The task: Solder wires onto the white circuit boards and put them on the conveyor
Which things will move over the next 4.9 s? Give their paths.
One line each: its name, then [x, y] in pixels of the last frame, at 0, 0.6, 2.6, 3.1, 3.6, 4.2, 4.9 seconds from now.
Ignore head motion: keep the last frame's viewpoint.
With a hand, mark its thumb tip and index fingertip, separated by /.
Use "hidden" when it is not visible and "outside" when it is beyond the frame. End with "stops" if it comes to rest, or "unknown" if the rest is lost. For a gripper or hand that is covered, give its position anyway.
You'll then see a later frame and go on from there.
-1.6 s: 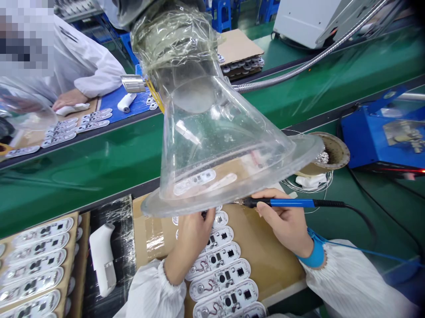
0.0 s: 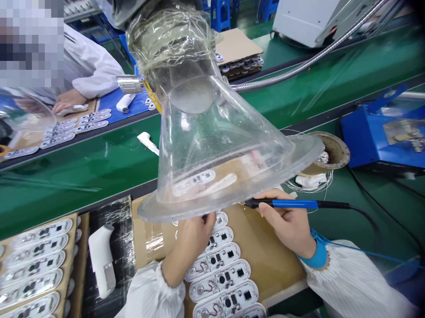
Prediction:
blue soldering iron: [288, 204] [299, 202] hidden hidden hidden [303, 198] [274, 202]
white plastic housing with wires: [218, 185] [216, 187] outside stops
white plastic housing with wires: hidden hidden [94, 171] [90, 183] [139, 239] [152, 236] [237, 214]
left hand: [209, 205]/[212, 209] [209, 207]/[213, 210] [96, 159]/[90, 160] [102, 169]/[96, 159] [148, 217]/[152, 206] [134, 214]/[138, 222] [218, 221]/[229, 223]
right hand: [260, 203]/[255, 201] [273, 198]/[268, 195] unknown

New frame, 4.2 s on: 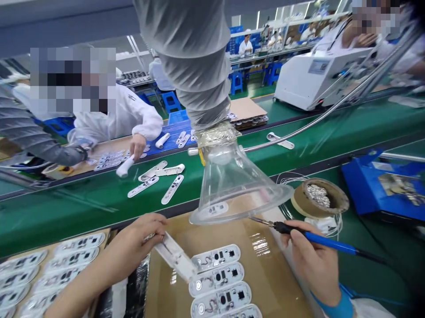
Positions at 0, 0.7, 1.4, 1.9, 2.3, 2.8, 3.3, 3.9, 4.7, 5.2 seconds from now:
blue soldering iron: [310, 237] [282, 236] [296, 229] [303, 231] [316, 233] [312, 237] [294, 235] [288, 237] [292, 237] [288, 238]
white oval circuit board: [210, 211] [210, 211] [210, 211] [214, 227] [216, 239] [223, 236] stops
white plastic housing with wires: [175, 255] [249, 245] [225, 206] [226, 209] [229, 214] [230, 216] [228, 216] stops
left hand: [165, 231]/[165, 241] [232, 249]/[242, 253] [214, 223]/[218, 227] [217, 224]/[222, 231] [216, 228]/[219, 236] [219, 236]/[224, 241] [219, 238]/[222, 242] [220, 237]/[223, 239] stops
right hand: [291, 229]/[285, 223] [261, 226]/[258, 214] [275, 219]/[274, 206] [283, 219]/[282, 207] [296, 222]/[292, 209] [288, 228]/[282, 222] [269, 231]/[267, 230] [264, 234]/[262, 234] stops

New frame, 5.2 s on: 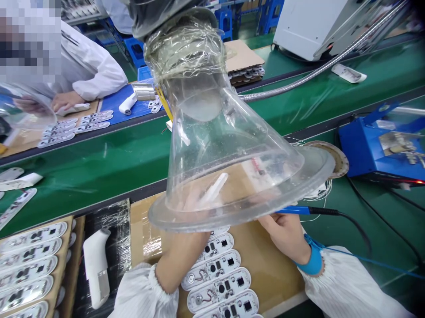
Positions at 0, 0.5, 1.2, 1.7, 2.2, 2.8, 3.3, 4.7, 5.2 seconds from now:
blue soldering iron: [281, 209] [284, 210] [293, 207] [294, 208] [295, 209] [285, 212] [286, 212] [284, 211] [282, 211]
right hand: [254, 208]/[249, 205] [255, 207]/[251, 203] [263, 204]/[260, 202] [264, 205]/[260, 202] [264, 206]/[261, 203] [259, 211]/[255, 209] [260, 210]/[256, 208] [257, 209]/[254, 208] [255, 209]/[253, 208]

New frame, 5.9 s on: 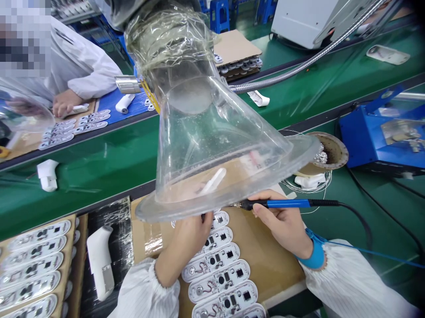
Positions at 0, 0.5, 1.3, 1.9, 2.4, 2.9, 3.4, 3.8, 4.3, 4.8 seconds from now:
blue soldering iron: [280, 204] [279, 204] [283, 202] [281, 203] [281, 203] [286, 202] [421, 166] [397, 171] [280, 208] [281, 210]
right hand: [254, 203]/[250, 202] [255, 203]/[251, 202] [255, 201]/[253, 200] [254, 203]/[251, 202] [255, 203]/[251, 201] [259, 200]/[256, 199] [397, 159]/[387, 154] [374, 166]/[365, 163] [253, 207]/[250, 206] [255, 209]/[248, 207]

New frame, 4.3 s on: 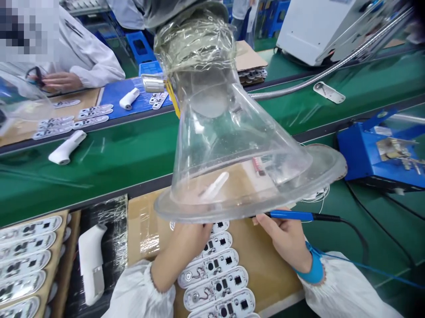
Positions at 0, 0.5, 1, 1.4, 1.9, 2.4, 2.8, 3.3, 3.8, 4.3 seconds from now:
blue soldering iron: [282, 215] [283, 217] [286, 218] [286, 216] [283, 214] [282, 214] [285, 212] [290, 210] [303, 211] [311, 212]
white plastic housing with wires: [214, 188] [212, 189] [213, 188] [215, 188] [216, 188] [216, 187] [216, 188] [203, 199] [208, 207] [196, 228]
left hand: [209, 210]/[211, 215] [209, 210]/[212, 216] [209, 210]/[211, 215] [209, 208]/[213, 214] [210, 207]/[213, 213] [210, 208]/[214, 213] [210, 207]/[214, 214] [206, 212]/[210, 218] [205, 209]/[210, 215] [202, 220]/[212, 213]
right hand: [255, 212]/[252, 211] [257, 214]/[251, 212] [257, 214]/[253, 212] [259, 212]/[255, 211] [256, 211]/[253, 213] [256, 210]/[253, 213] [258, 209]/[254, 207] [268, 207]/[264, 202] [280, 205]/[274, 199] [289, 206]/[283, 198]

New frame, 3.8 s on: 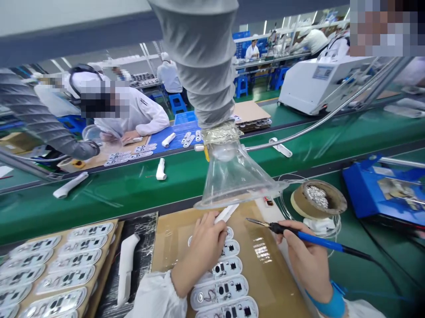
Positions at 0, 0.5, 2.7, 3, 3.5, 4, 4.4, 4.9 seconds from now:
blue soldering iron: [307, 238] [317, 240] [327, 242] [323, 241] [320, 241] [320, 241] [313, 247] [303, 248]
white plastic housing with wires: [226, 214] [221, 220] [146, 178] stops
white plastic housing with wires: hidden hidden [209, 178] [199, 210] [202, 210] [204, 209] [227, 219] [232, 220]
left hand: [222, 230]/[226, 236] [219, 238]/[227, 234] [197, 181]/[197, 183] [184, 219]/[190, 217] [193, 219]/[199, 214] [196, 220]/[200, 225] [220, 239]/[224, 246] [226, 241]/[231, 245]
right hand: [286, 230]/[282, 224] [295, 232]/[291, 226] [300, 227]/[297, 222] [299, 229]/[296, 225] [298, 228]/[296, 225] [300, 229]/[297, 224] [289, 240]/[285, 236] [276, 243]/[273, 242]

